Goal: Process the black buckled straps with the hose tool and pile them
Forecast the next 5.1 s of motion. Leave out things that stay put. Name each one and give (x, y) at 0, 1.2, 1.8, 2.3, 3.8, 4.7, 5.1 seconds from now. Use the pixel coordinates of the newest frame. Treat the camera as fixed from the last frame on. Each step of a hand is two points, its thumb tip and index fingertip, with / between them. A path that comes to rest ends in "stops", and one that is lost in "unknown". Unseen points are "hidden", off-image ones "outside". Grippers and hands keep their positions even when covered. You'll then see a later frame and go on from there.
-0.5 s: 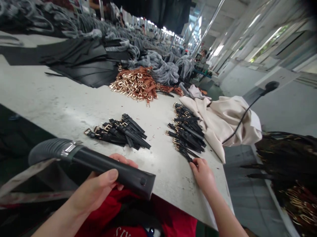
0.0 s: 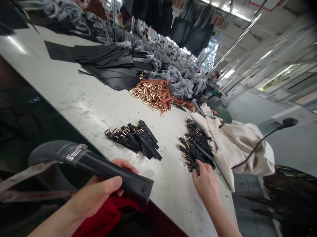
black nozzle with gray ribbed hose: (103, 168) (93, 186) (80, 173) (119, 179) (179, 172) (155, 173) (161, 171)
black strap with gold buckle: hidden (183, 203) (161, 184) (188, 199) (209, 207) (196, 203) (198, 203)
left hand: (122, 178)/(129, 170) (114, 194)/(120, 185) (103, 177)/(111, 175) (138, 190)/(140, 178) (195, 193)/(190, 183) (177, 186)/(171, 177) (177, 180)/(172, 175)
right hand: (193, 168)/(193, 161) (167, 183)/(164, 175) (142, 144)/(142, 140) (188, 197)/(185, 191) (185, 198)/(182, 179) (181, 197)/(176, 189) (181, 197)/(177, 190)

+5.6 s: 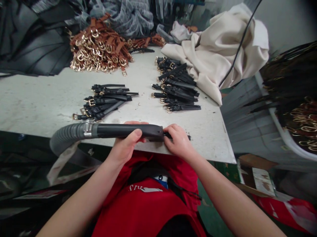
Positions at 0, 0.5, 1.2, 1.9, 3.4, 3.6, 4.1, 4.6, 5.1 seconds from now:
black nozzle with gray ribbed hose: (113, 131) (118, 128) (125, 124) (85, 144) (82, 152) (80, 154) (82, 153) (79, 157) (77, 158)
black strap with gold buckle: (168, 136) (173, 136) (174, 136) (168, 137) (166, 139) (165, 140) stops

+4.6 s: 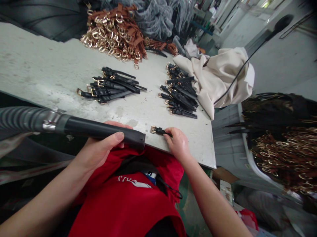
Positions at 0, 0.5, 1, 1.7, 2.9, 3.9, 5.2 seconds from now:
black nozzle with gray ribbed hose: (88, 128) (87, 129) (87, 131) (84, 130) (143, 97) (138, 108) (110, 126)
black strap with gold buckle: (166, 133) (167, 133) (166, 133) (165, 130) (167, 131) (163, 126) (148, 128)
left hand: (125, 135)/(124, 130) (123, 135)/(124, 130) (124, 137)/(125, 133) (124, 136)/(123, 132) (168, 113)/(161, 110) (158, 114)/(149, 109) (129, 138)/(141, 129)
right hand: (166, 133)/(164, 134) (163, 133)/(162, 135) (164, 133)/(163, 135) (167, 132)/(163, 128) (170, 130)/(166, 124) (168, 128)/(162, 124) (145, 130)/(147, 135)

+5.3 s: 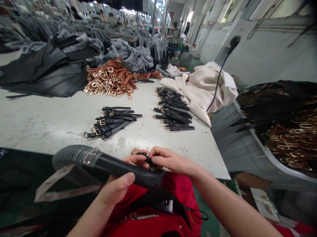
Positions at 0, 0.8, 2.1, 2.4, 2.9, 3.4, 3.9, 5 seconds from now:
black nozzle with gray ribbed hose: (114, 166) (114, 163) (93, 167) (108, 154) (135, 139) (97, 156) (117, 139) (85, 162)
black strap with gold buckle: (150, 160) (151, 157) (160, 150) (160, 150) (163, 150) (160, 148) (161, 153) (160, 154)
left hand: (133, 174)/(142, 160) (132, 169)/(141, 156) (111, 167)/(115, 156) (140, 156)/(136, 148) (157, 145)/(152, 139) (121, 150)/(118, 147) (141, 139)/(137, 138) (116, 159)/(115, 155)
right hand: (150, 160)/(149, 162) (149, 156)/(154, 160) (169, 153)/(164, 150) (165, 149)/(161, 148) (164, 148)/(160, 147) (162, 147)/(160, 146) (161, 151)/(160, 150) (166, 155)/(159, 153)

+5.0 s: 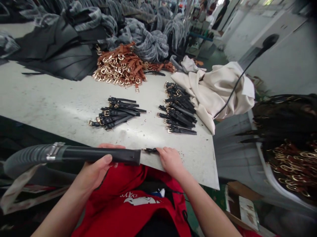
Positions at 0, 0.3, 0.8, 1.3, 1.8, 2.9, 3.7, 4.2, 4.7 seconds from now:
black nozzle with gray ribbed hose: (85, 154) (83, 156) (79, 157) (70, 154) (56, 158) (98, 154) (106, 149) (115, 144) hidden
black strap with gold buckle: (157, 151) (159, 151) (172, 138) (182, 131) stops
black strap with gold buckle: hidden hidden hidden hidden (125, 111) (151, 146) (152, 147) stops
left hand: (113, 155)/(113, 150) (110, 158)/(112, 151) (100, 152)/(107, 150) (86, 151)/(96, 147) (69, 154)/(86, 148) (128, 147)/(125, 145) (131, 147)/(128, 144) (140, 147)/(137, 142) unknown
right hand: (161, 155)/(156, 151) (163, 155)/(158, 151) (171, 138)/(172, 142) (157, 123)/(156, 121) (131, 111)/(130, 112) (152, 144)/(151, 145) (149, 150)/(147, 146) (152, 151)/(150, 147) (158, 147)/(152, 139)

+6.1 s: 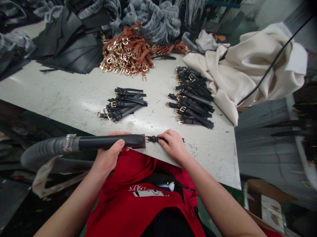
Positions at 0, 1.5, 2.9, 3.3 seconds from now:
black nozzle with gray ribbed hose: (97, 142) (120, 130) (112, 147) (127, 142)
black strap with gold buckle: (163, 140) (165, 138) (164, 147) (169, 145)
left hand: (127, 140)/(124, 136) (147, 134)/(146, 129) (138, 147)/(137, 142) (149, 147)/(146, 142)
right hand: (159, 139)/(157, 137) (161, 140)/(159, 136) (166, 147)/(163, 146) (170, 146)/(164, 140)

